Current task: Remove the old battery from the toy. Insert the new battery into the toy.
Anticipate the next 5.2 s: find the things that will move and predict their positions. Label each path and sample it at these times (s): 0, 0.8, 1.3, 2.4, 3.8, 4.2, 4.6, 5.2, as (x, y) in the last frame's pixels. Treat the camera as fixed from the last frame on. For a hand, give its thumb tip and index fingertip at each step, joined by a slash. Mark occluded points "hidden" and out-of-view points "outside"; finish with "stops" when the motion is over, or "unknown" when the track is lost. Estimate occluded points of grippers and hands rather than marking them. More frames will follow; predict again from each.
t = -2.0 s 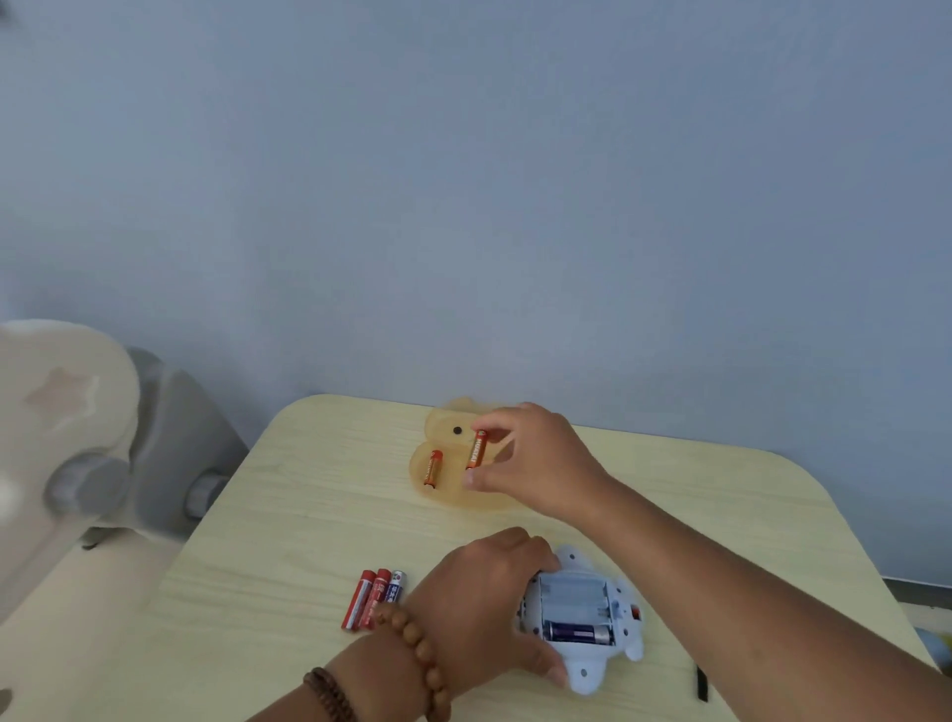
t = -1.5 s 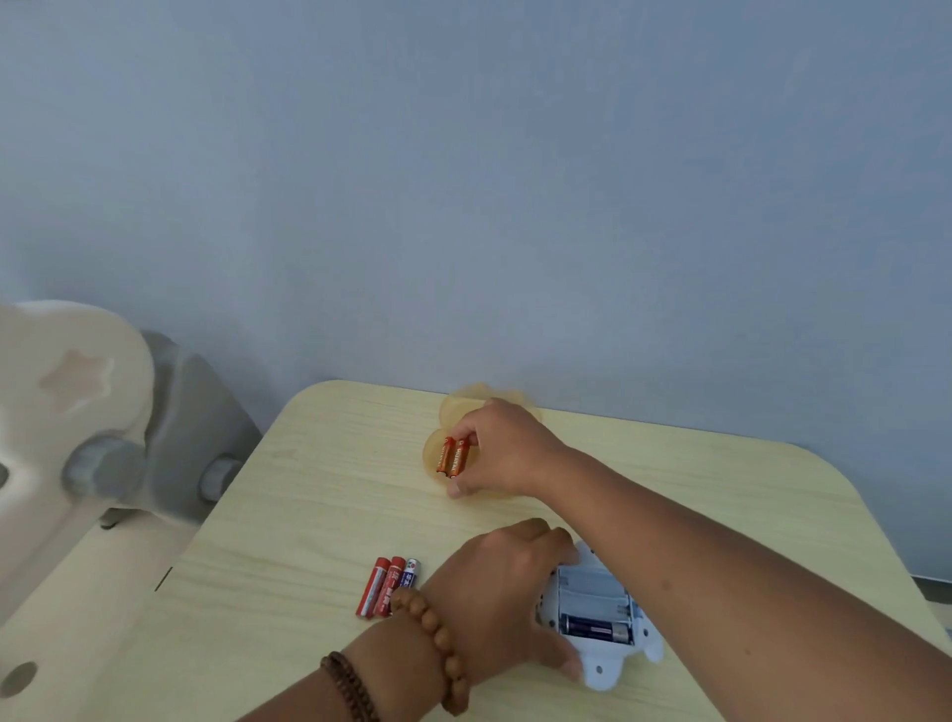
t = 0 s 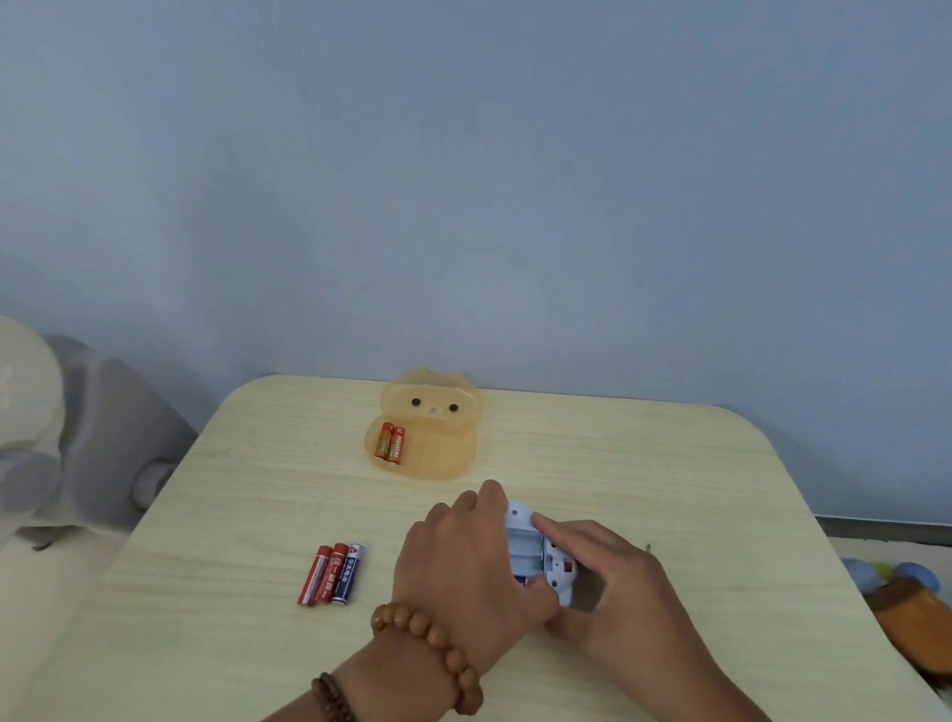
pale blue toy airplane: (533, 555) (533, 554) (533, 558) (512, 554) (510, 560) (510, 558) (509, 558) (520, 574)
dark blue battery: hidden hidden (518, 574) (391, 433) (407, 447) stops
red battery: (314, 575) (314, 575) (314, 575) (314, 575) (314, 575) (315, 569) (381, 478) (517, 530)
left hand: (554, 573)/(513, 521) (552, 570)/(519, 558) (553, 575)/(520, 551) (396, 461)/(406, 420) (325, 596)/(337, 529) (314, 619)/(330, 555) (389, 503)/(399, 466) (526, 536)/(546, 525)
right hand: (542, 608)/(527, 520) (535, 604)/(529, 515) (539, 603)/(533, 515) (527, 613)/(523, 513) (522, 619)/(525, 519) (521, 616)/(526, 518) (525, 613)/(527, 517) (527, 611)/(522, 518)

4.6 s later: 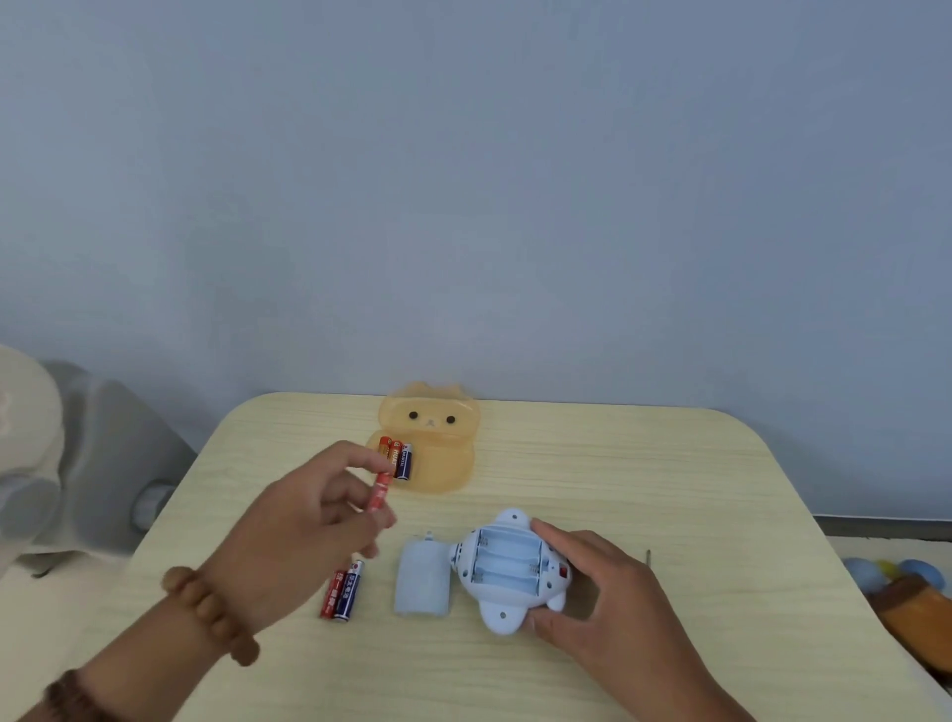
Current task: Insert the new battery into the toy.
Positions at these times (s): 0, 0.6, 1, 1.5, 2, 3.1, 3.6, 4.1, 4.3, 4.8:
pale blue toy airplane: (509, 569) (520, 584) (520, 585) (517, 580) (519, 585) (505, 563) stops
red battery: (379, 493) (517, 539) (525, 549) (508, 546) (511, 550) (501, 539) stops
red battery: (332, 595) (332, 595) (332, 595) (332, 595) (332, 595) (332, 595) (332, 594) (312, 572) (330, 527) (493, 532)
left hand: (388, 517)/(397, 480) (525, 546)/(545, 533) (522, 545)/(544, 543) (519, 560)/(513, 539) (521, 557)/(512, 546) (369, 518)/(362, 486) (347, 562)/(341, 544) (331, 529)/(320, 533) (323, 505)/(325, 496) (483, 531)/(487, 514)
right hand: (527, 623)/(526, 526) (529, 621)/(521, 528) (528, 617)/(525, 520) (525, 625)/(528, 528) (527, 544)/(529, 546) (518, 543)/(532, 538) (518, 542)/(528, 541) (517, 542)/(526, 541) (518, 542)/(527, 542) (521, 534)/(528, 540)

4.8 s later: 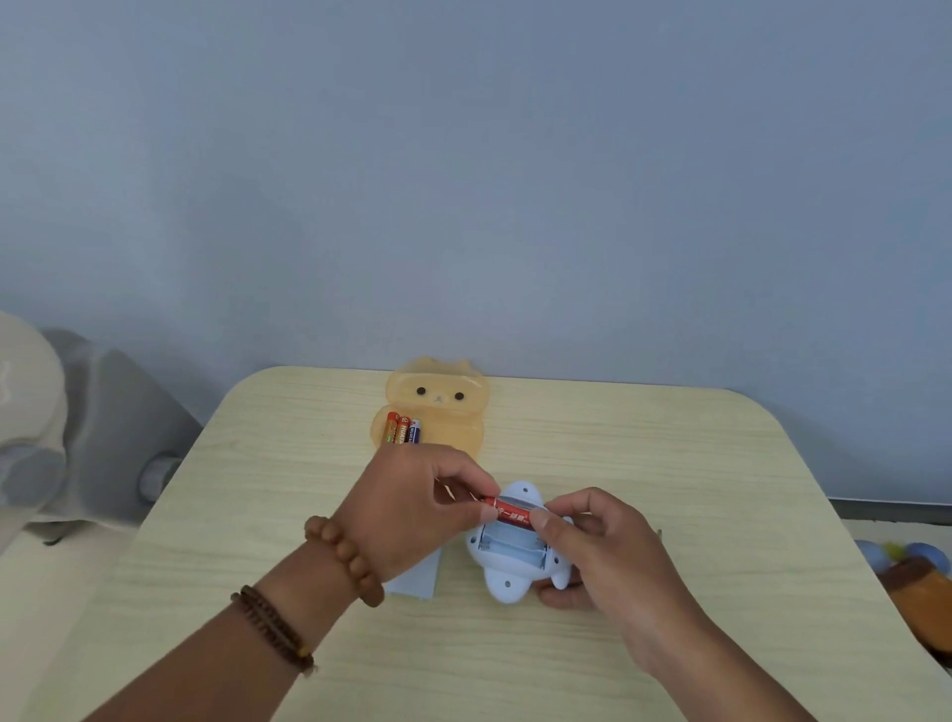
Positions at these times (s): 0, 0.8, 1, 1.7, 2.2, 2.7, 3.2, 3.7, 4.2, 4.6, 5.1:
pale blue toy airplane: (516, 545) (514, 548) (516, 549) (515, 548) (520, 537) (518, 535) (534, 555) (535, 546) (538, 549) (539, 546) (539, 536)
red battery: (507, 509) (520, 538) (519, 540) (511, 538) (505, 531) (514, 530) stops
dark blue battery: hidden hidden hidden hidden hidden hidden (532, 508) (533, 525) (535, 531) (543, 539) (541, 547)
left hand: (494, 509)/(499, 491) (510, 521)/(504, 508) (509, 529)/(500, 520) (502, 531)/(489, 512) (490, 483)/(463, 464) (346, 539)/(336, 543) (530, 515)/(559, 495) (523, 535)/(544, 528) (523, 532)/(550, 532) (533, 529)/(553, 535) (521, 534)/(533, 553)
right hand: (533, 512)/(539, 518) (533, 507)/(536, 518) (525, 517)/(537, 518) (518, 538)/(532, 524) (527, 532)/(541, 517) (526, 516)/(533, 509) (535, 500)/(528, 503) (536, 498)/(532, 502) (539, 500)/(531, 496) (545, 517)/(533, 499) (536, 506)/(529, 499)

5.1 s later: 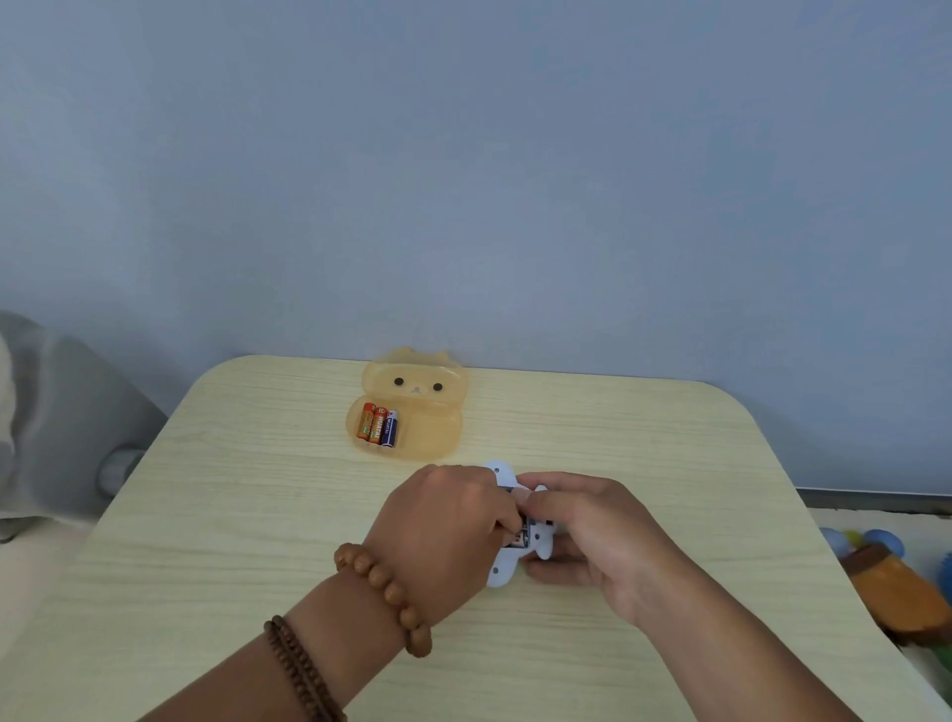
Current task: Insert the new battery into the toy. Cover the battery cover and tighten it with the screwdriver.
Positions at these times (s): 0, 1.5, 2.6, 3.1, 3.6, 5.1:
pale blue toy airplane: (516, 527) (500, 523) (497, 528) (502, 531) stops
pale blue battery cover: hidden hidden (400, 525) (483, 498) (489, 513) (493, 524)
dark blue battery: (518, 537) (499, 534) (497, 541) (497, 541) hidden hidden
left hand: (498, 525)/(510, 544) (504, 518)/(487, 487) (416, 543)/(399, 497) (503, 531)/(520, 449) (500, 541)/(527, 464) (503, 555)/(503, 496)
right hand: (514, 497)/(507, 489) (515, 525)/(493, 488) (512, 529)/(500, 483) (507, 562)/(498, 484) (506, 564)/(491, 488) (529, 502)/(495, 488)

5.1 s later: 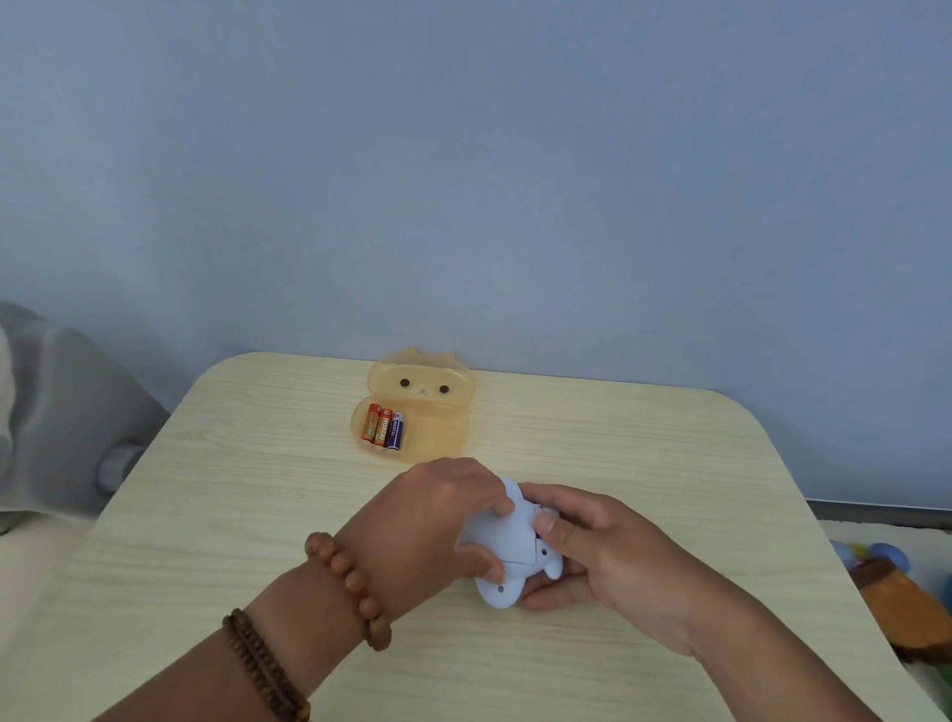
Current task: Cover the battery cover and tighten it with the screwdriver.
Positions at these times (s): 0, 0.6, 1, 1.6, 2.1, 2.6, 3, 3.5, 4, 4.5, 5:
small black screwdriver: hidden (641, 608) (643, 574) (599, 517) (583, 521) (551, 520) (552, 524) (558, 525) (560, 526) (564, 519) (565, 516)
right hand: (536, 511)/(502, 496) (571, 498)/(564, 465) (604, 585)/(642, 592) (591, 520)/(594, 532) (581, 522)/(583, 540) (581, 513)/(513, 459) (572, 514)/(525, 461) (583, 510)/(547, 482) (586, 512)/(553, 491) (588, 515)/(539, 471) (577, 513)/(528, 464)

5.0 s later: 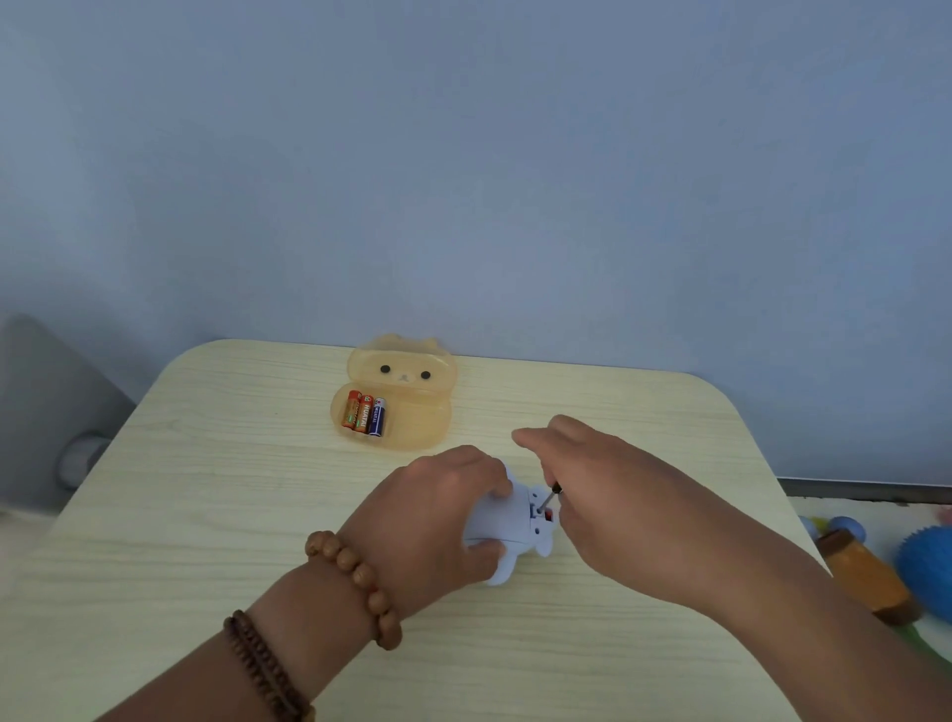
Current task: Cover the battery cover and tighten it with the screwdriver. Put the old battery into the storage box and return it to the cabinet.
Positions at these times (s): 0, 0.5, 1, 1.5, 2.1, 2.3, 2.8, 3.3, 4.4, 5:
pale blue toy airplane: (510, 523) (510, 523) (503, 519) (507, 517) (504, 507) (510, 482) (520, 375) (510, 376) stops
pale blue battery cover: (501, 517) (499, 517) (493, 512) (496, 511) (498, 500) (505, 477) (515, 370) (506, 372) stops
small black screwdriver: (550, 496) (546, 503) (639, 488) (623, 509) (624, 515) stops
orange bear-shaped storage box: (396, 393) (396, 393) (396, 393) (396, 393) (396, 393) (396, 393) (396, 393) (396, 393) (423, 517) (433, 523)
orange and red battery: (364, 414) (364, 414) (364, 414) (364, 414) (364, 414) (364, 414) (364, 414) (364, 414) (387, 557) (406, 561)
dark blue battery: (376, 417) (376, 417) (376, 417) (376, 417) (376, 417) (376, 417) (376, 417) (376, 417) (403, 559) (424, 563)
left hand: (502, 539)/(509, 484) (501, 538)/(508, 483) (495, 536)/(502, 479) (498, 535)/(505, 480) (508, 539)/(514, 468) (498, 510)/(512, 443) (499, 386)/(510, 348) (400, 395)/(382, 310) (359, 580)/(355, 547) (382, 608)/(380, 496)
right hand: (563, 493)/(513, 446) (567, 495)/(515, 471) (625, 490)/(622, 490) (614, 512)/(627, 524) (538, 544)/(517, 482) (552, 523)/(533, 471) (546, 405)/(536, 367) (543, 413)/(542, 336) (481, 566)/(478, 515) (467, 566)/(504, 456)

